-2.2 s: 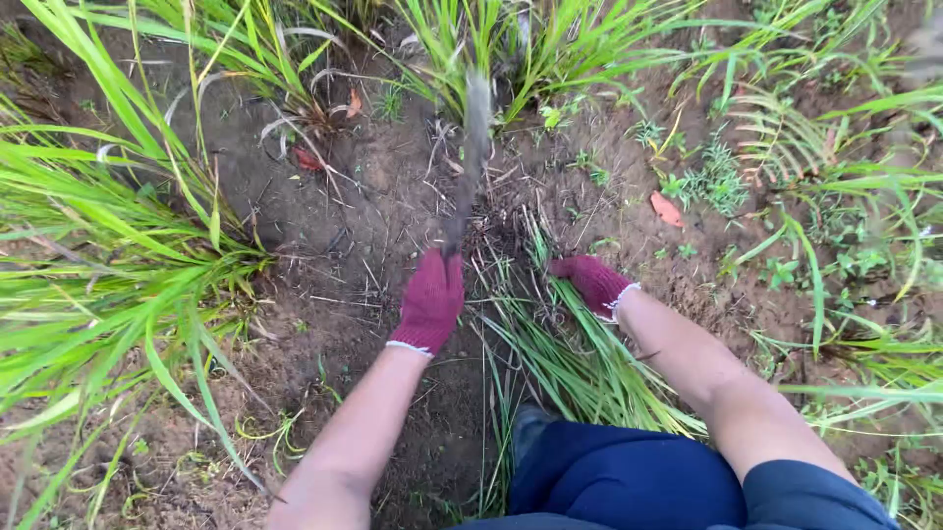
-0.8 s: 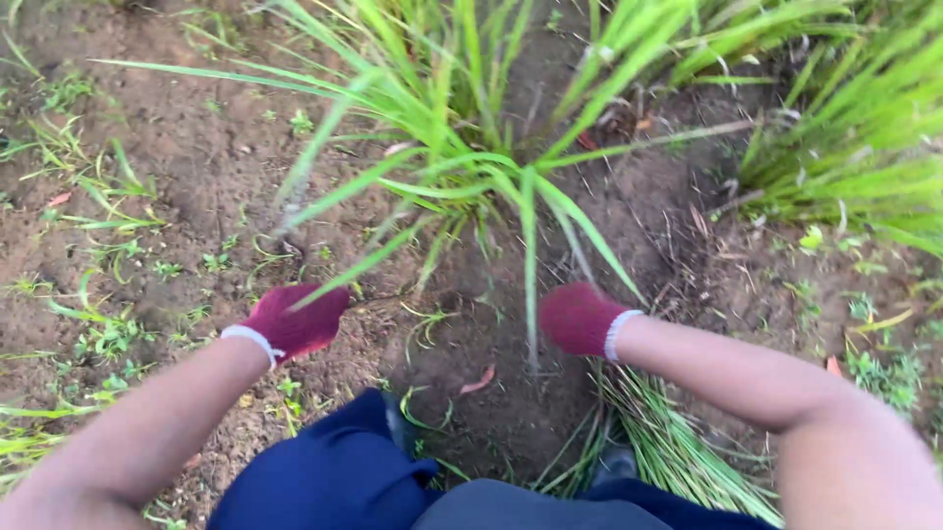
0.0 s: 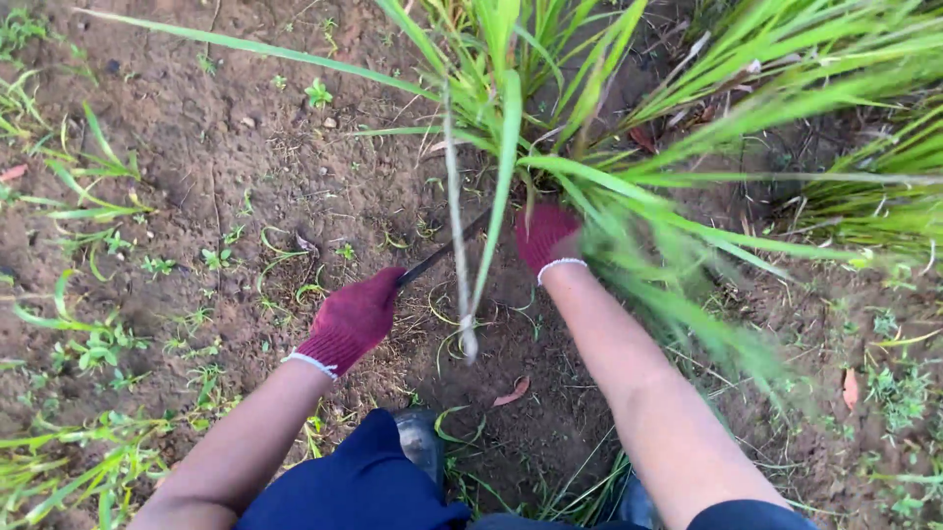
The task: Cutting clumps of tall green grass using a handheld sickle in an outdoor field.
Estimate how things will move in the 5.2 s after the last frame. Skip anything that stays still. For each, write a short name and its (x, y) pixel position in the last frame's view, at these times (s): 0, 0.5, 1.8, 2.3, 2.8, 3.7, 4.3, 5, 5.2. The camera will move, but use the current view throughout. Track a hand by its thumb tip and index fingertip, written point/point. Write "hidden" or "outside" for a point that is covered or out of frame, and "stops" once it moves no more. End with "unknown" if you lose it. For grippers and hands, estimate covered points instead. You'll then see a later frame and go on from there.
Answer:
curved metal sickle: (435, 256) hidden (465, 219) (504, 209) (459, 235) (385, 276) (491, 48) outside (478, 180)
small bunch of long green grass: (648, 280) (643, 362) (642, 365) (577, 365) (596, 385) (511, 367) stops
thick bunch of long green grass: (567, 103) (567, 103) (567, 103) (567, 103) (567, 103) (619, 81) (628, 266) (554, 290) (551, 290)
left hand: (399, 289)/(398, 272) (408, 247)/(413, 234) (432, 244)/(430, 233) (455, 240)/(452, 234) (428, 245)/(423, 243) (360, 325)/(351, 333) (456, 138)/(444, 131) (452, 86)/(442, 51) (458, 204)/(445, 161)
right hand: (527, 218)/(533, 219) (520, 251)/(530, 245) (523, 269)/(527, 269) (514, 259)/(514, 266) (531, 276)/(526, 286) (503, 170)/(511, 169) (515, 191)/(522, 190) (511, 179)/(526, 175) (512, 170)/(523, 169)

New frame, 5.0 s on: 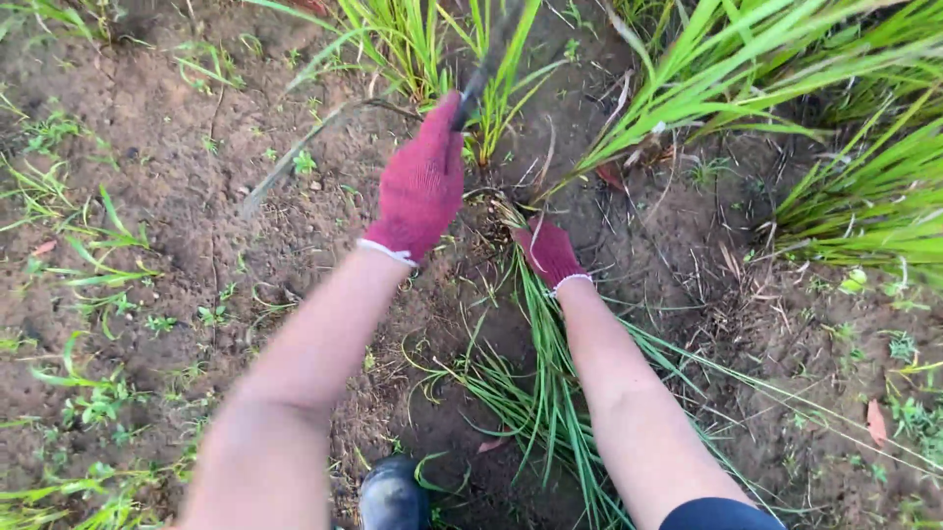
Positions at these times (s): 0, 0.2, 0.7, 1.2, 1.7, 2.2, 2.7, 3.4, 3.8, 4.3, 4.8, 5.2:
curved metal sickle: (483, 71) (484, 232) (486, 219) (474, 242) (496, 227) (507, 237) (519, 253) (499, 170) (497, 227) (513, 247) (454, 254) (466, 265)
thick bunch of long green grass: (557, 339) (555, 339) (555, 338) (614, 285) (562, 354) (547, 355) (540, 383) (573, 361) (580, 375) (631, 422) (568, 461) (592, 472)
left hand: (461, 151)/(452, 120) (464, 254)/(452, 214) (461, 276)/(463, 240) (452, 276)/(454, 248) (467, 256)/(461, 225) (480, 272)/(476, 241) (484, 307)/(481, 291) (475, 266)/(473, 234) (479, 274)/(474, 246) (473, 291)/(476, 269) (430, 299)/(424, 273) (424, 302)/(418, 297)
right hand: (515, 228)/(530, 224) (516, 220)/(527, 218) (522, 228)/(529, 229) (521, 203)/(520, 186) (524, 234)/(548, 225) (533, 239)/(540, 234) (531, 272)/(544, 266) (535, 253)/(538, 257) (547, 254)/(539, 252) (558, 322)/(569, 300) (471, 429)/(472, 344) (504, 454)/(492, 372)

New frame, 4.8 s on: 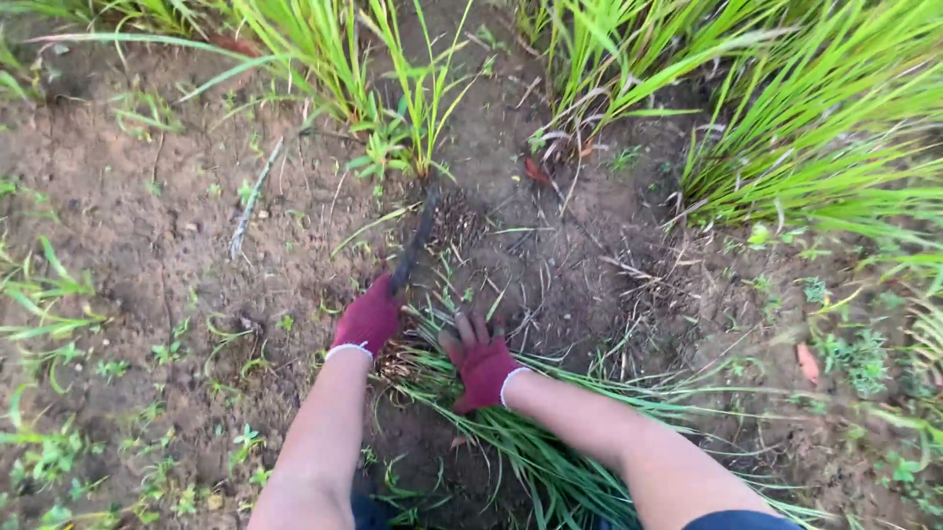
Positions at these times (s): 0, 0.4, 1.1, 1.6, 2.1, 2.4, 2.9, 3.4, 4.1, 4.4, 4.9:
curved metal sickle: (415, 244) (431, 255) (363, 283) (434, 145) (418, 171) (378, 204) (298, 216) (390, 149) (452, 104) (422, 155) (457, 36)
thick bunch of long green grass: (545, 412) (573, 415) (511, 382) stops
thin tuft of green grass: (427, 103) (427, 103) (437, 90) (583, 221) (609, 192) (615, 206) (591, 214) stops
small broad-leaved weed: (380, 153) (380, 153) (380, 153) (380, 153) (380, 153) (380, 153) (380, 153) (417, 112) (446, 114) (460, 110) (447, 149)
left hand: (399, 291)/(390, 268) (395, 297)/(389, 294) (345, 340)/(345, 352) (408, 229)/(399, 188) (412, 251)/(395, 210) (321, 252)/(341, 223) (287, 277)/(280, 258) (355, 212)/(356, 188) (398, 202)/(398, 154) (391, 201)/(394, 172) (398, 168)/(400, 117)
right hand: (458, 409)/(446, 328) (495, 429)/(471, 353) (419, 218)/(420, 209) (468, 187)/(472, 192) (476, 210)/(477, 209) (475, 224)/(476, 224) (375, 217)/(366, 204) (467, 201)/(469, 197) (472, 206)/(476, 196) (466, 203)/(471, 189) (459, 184)/(462, 183)

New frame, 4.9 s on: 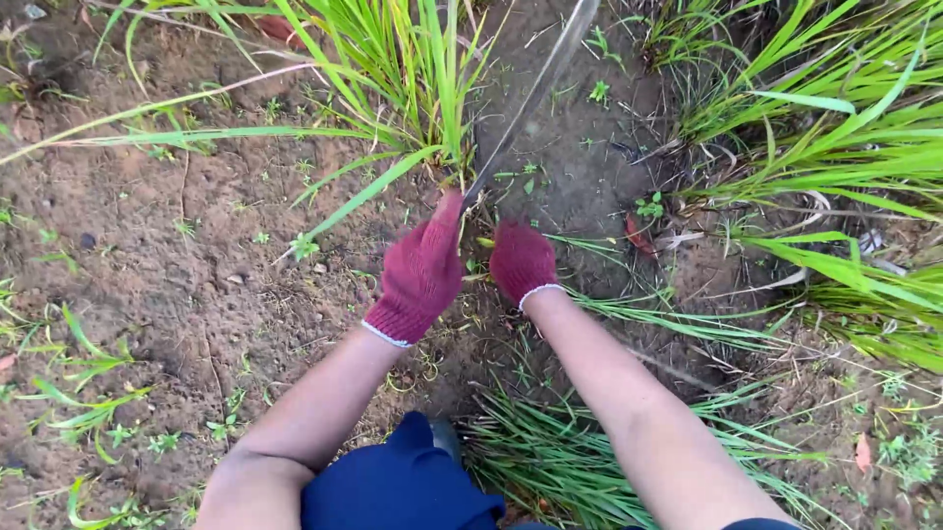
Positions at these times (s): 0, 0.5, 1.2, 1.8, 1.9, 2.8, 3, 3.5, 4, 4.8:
curved metal sickle: (523, 115) (460, 227) (369, 228) (408, 199) (421, 143) (426, 105) (401, 224) (409, 225) (429, 169) (421, 192)
small broad-leaved weed: (504, 243) (470, 270) (414, 315) stops
bunch of long green grass: (413, 81) (413, 81) (543, 109) (569, 295) (568, 287) (500, 328) (498, 344) (513, 351) (573, 364) (530, 405)
left hand: (447, 246)/(455, 198) (432, 287)/(438, 239) (354, 301)/(342, 278) (367, 252)/(374, 214) (376, 226)/(378, 190) (381, 229)/(375, 199) (372, 266)/(369, 231) (365, 284)/(376, 242) (374, 272)/(382, 240) (361, 230)/(368, 216)
right hand: (503, 242)/(505, 239) (501, 308)/(501, 301) (434, 183)/(431, 171) (447, 224)/(456, 214) (447, 227)/(456, 218) (462, 211)/(464, 215) (471, 221)/(469, 223) (484, 236)/(477, 236) (519, 266)/(520, 266) (541, 274)/(540, 263)

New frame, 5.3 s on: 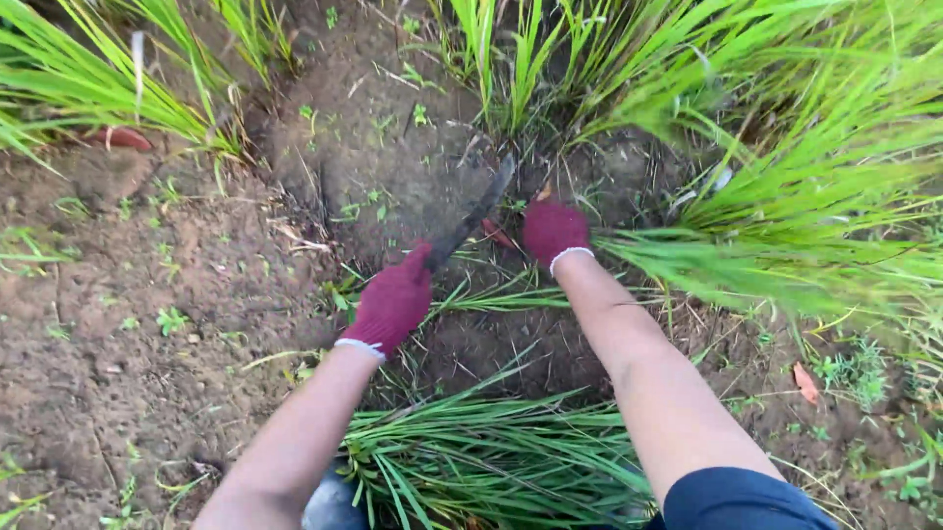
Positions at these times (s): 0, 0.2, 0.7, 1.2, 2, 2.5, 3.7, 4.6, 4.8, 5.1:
curved metal sickle: (469, 221) (531, 139) (492, 137) (516, 233) (526, 241) (535, 299) (480, 269) (574, 264) (571, 98) (561, 267)
small bunch of long green grass: (678, 258) (649, 312) (599, 324) (591, 333) (623, 365) (621, 299) (593, 373) stops
thick bunch of long green grass: (788, 191) (788, 191) (788, 191) (788, 191) (788, 191) (788, 191) (774, 172) (815, 372) (793, 369) (810, 374)
left hand: (426, 272)/(427, 244) (467, 238)/(466, 201) (459, 254)/(461, 221) (468, 266)/(470, 240) (498, 277)/(489, 252) (506, 343)/(503, 318) (461, 322)/(459, 329) (541, 285)/(536, 281) (548, 208)/(540, 212) (528, 296)/(518, 292)
right hand: (529, 224)/(532, 227) (531, 228)/(533, 229) (531, 241)/(537, 244) (546, 243)/(546, 254) (565, 276)/(574, 277) (576, 229)/(587, 220) (622, 229)/(624, 217) (639, 273)/(643, 265) (643, 272)/(644, 269) (646, 266)/(650, 255)

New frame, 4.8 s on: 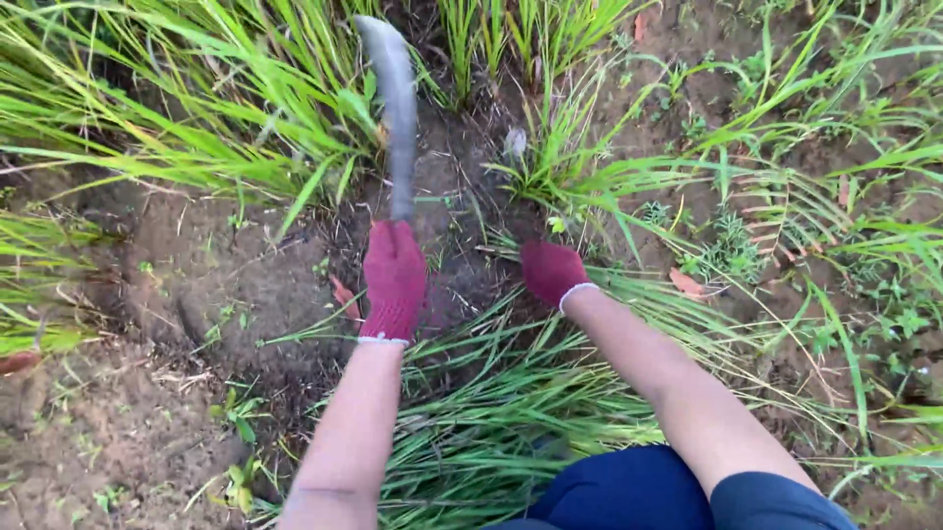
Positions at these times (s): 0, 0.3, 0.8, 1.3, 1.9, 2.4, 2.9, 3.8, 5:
curved metal sickle: (398, 132) (464, 280) (451, 193) (465, 179) (390, 169) (427, 184) (501, 243) (506, 245) (517, 309)
thick bunch of long green grass: (648, 312) (659, 312) (662, 294) (647, 354) (630, 358) (626, 364) (649, 367) (640, 371) (662, 394)
left hand: (418, 237)/(415, 242) (442, 318)/(434, 318) (421, 251)/(416, 236) (444, 257)/(437, 236) (460, 274)/(444, 250) (457, 285)/(438, 260) (472, 281)/(469, 279) (478, 297)/(469, 297) (496, 346)/(487, 342)
right hand: (533, 259)/(534, 255) (532, 253)/(533, 241) (519, 248)/(526, 243) (536, 273)/(549, 263) (544, 276)/(547, 274) (548, 295)/(554, 280) (550, 276)/(558, 267) (555, 273)/(547, 268) (590, 308)/(579, 308)

